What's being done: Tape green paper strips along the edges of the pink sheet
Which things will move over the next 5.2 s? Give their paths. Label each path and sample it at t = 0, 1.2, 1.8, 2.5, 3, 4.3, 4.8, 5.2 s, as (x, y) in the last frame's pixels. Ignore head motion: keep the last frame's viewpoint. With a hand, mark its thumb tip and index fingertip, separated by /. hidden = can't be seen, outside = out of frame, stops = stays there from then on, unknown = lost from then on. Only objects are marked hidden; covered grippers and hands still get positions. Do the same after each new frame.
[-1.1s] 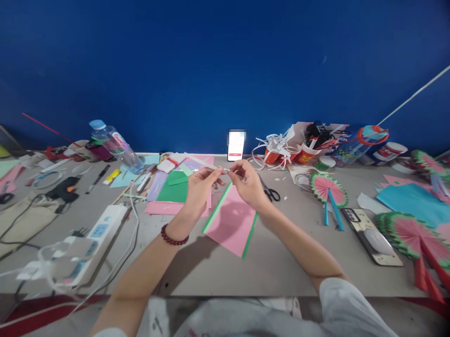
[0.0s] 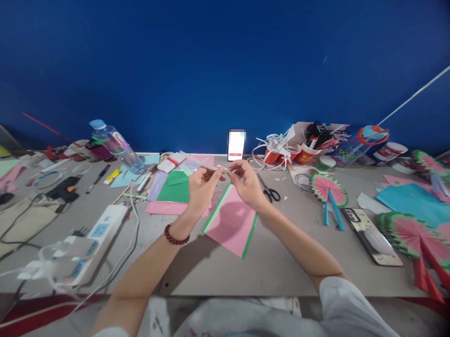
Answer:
white double-sided tape roll: (228, 170) (230, 164) (233, 176) (232, 175) (233, 175) (246, 171) (263, 165) (257, 167)
left hand: (224, 168)/(221, 174) (226, 172)/(226, 173) (215, 162)/(216, 171) (214, 163)/(213, 169) (197, 155)/(197, 159) (223, 175)/(224, 173) (218, 174)/(219, 170) (215, 172)/(217, 169)
right hand: (230, 173)/(230, 169) (232, 172)/(232, 169) (229, 175)/(231, 170) (228, 175)/(231, 168) (231, 175)/(232, 169) (239, 175)/(236, 161) (259, 169)/(256, 154) (259, 171)/(255, 157)

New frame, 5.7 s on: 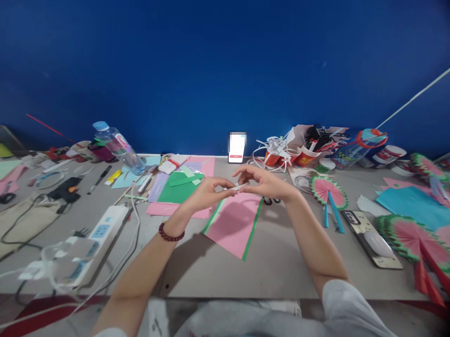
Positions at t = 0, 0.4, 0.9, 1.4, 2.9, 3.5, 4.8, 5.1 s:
white double-sided tape roll: (243, 184) (237, 183) (237, 185) (235, 183) (235, 179) (234, 177) (224, 175) (225, 177)
black-handled scissors: (270, 198) (270, 198) (270, 198) (270, 198) (266, 193) (268, 193) (242, 194) (242, 196)
left hand: (238, 191)/(237, 193) (237, 190)/(231, 188) (235, 193)/(227, 194) (238, 190)/(231, 196) (232, 186)/(232, 192) (230, 186)/(232, 188) (218, 179)/(221, 183) (218, 182)/(221, 185)
right hand: (241, 189)/(234, 178) (240, 187)/(234, 183) (239, 183)/(233, 179) (236, 185)/(230, 180) (270, 201)/(274, 204) (270, 197)/(273, 198) (242, 198)/(242, 201) (242, 198)/(242, 202)

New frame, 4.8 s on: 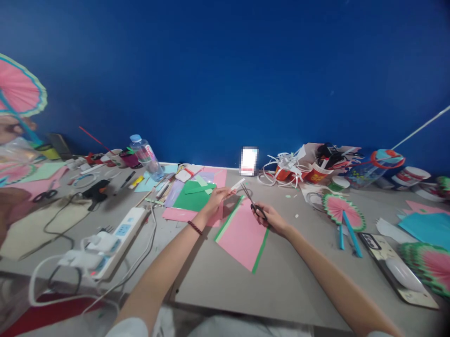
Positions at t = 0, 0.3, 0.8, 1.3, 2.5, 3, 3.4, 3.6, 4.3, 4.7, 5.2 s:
white double-sided tape roll: (237, 185) (238, 188) (236, 185) (238, 183) (242, 187) (243, 179) (242, 174) (238, 174) (250, 182) stops
left hand: (232, 190)/(234, 194) (231, 192)/(233, 196) (230, 190)/(233, 193) (232, 190)/(234, 192) (235, 194)/(237, 198) (236, 188)/(237, 195) (236, 186)/(234, 195) (235, 187)/(233, 197) (244, 196)/(242, 205) stops
right hand: (254, 209)/(253, 212) (254, 210)/(253, 213) (256, 211)/(254, 214) (256, 212)/(254, 216) (255, 213)/(254, 216) (259, 214)/(256, 216) stops

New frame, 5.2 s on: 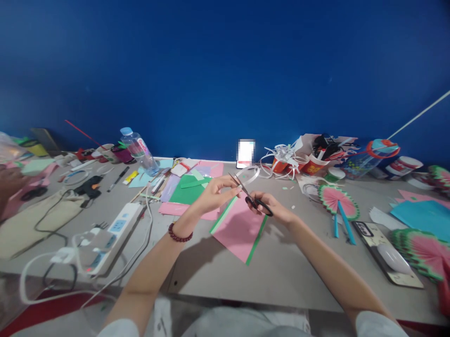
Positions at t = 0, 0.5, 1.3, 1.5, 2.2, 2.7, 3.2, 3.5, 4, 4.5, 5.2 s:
white double-sided tape roll: (248, 175) (249, 174) (249, 174) (249, 175) (248, 175) (247, 175) (216, 168) (209, 174) (206, 175) stops
pink sheet with green edges: (240, 227) (240, 227) (240, 227) (240, 227) (240, 227) (240, 227) (240, 227) (240, 227) (240, 227) (240, 225) (250, 224)
left hand: (242, 190)/(240, 199) (243, 189)/(240, 199) (242, 188)/(240, 198) (242, 188)/(240, 198) (242, 188)/(240, 197) (241, 188)/(241, 196) (218, 178)/(217, 185) (210, 181)/(212, 185) (210, 182)/(212, 185) (231, 184)/(232, 185) (237, 183)/(234, 185)
right hand: (255, 209)/(249, 206) (256, 209)/(249, 206) (253, 208)/(250, 205) (252, 208)/(250, 205) (252, 207)/(250, 206) (256, 206)/(248, 207) (259, 188)/(262, 189) (262, 191)/(262, 194) (264, 192)/(266, 191) (252, 199)/(253, 197) (242, 209)/(237, 204)

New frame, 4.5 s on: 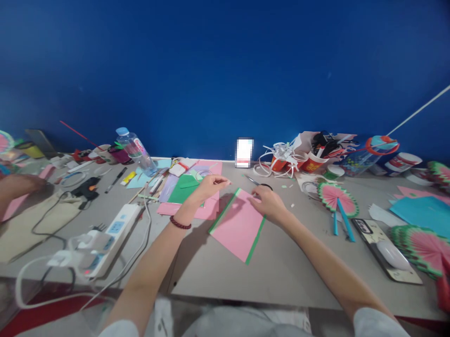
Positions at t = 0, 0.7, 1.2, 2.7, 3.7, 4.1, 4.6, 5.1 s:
pink sheet with green edges: (239, 225) (249, 223) stops
cut strip of white tape: (224, 183) (229, 185) (246, 197) (249, 194) (255, 203) (251, 200) (250, 181) (248, 174)
left hand: (230, 183)/(230, 184) (236, 182)/(233, 184) (249, 190)/(247, 192) (250, 193)/(246, 194) (248, 197)/(252, 200) (253, 195)/(249, 197) (238, 183)/(233, 186) (222, 173)/(219, 177)
right hand: (251, 198)/(252, 196) (240, 209)/(236, 203) (248, 194)/(249, 194) (255, 193)/(252, 193) (255, 196)/(250, 198) (257, 191)/(257, 195) (266, 181)/(269, 185) (278, 178)/(281, 181)

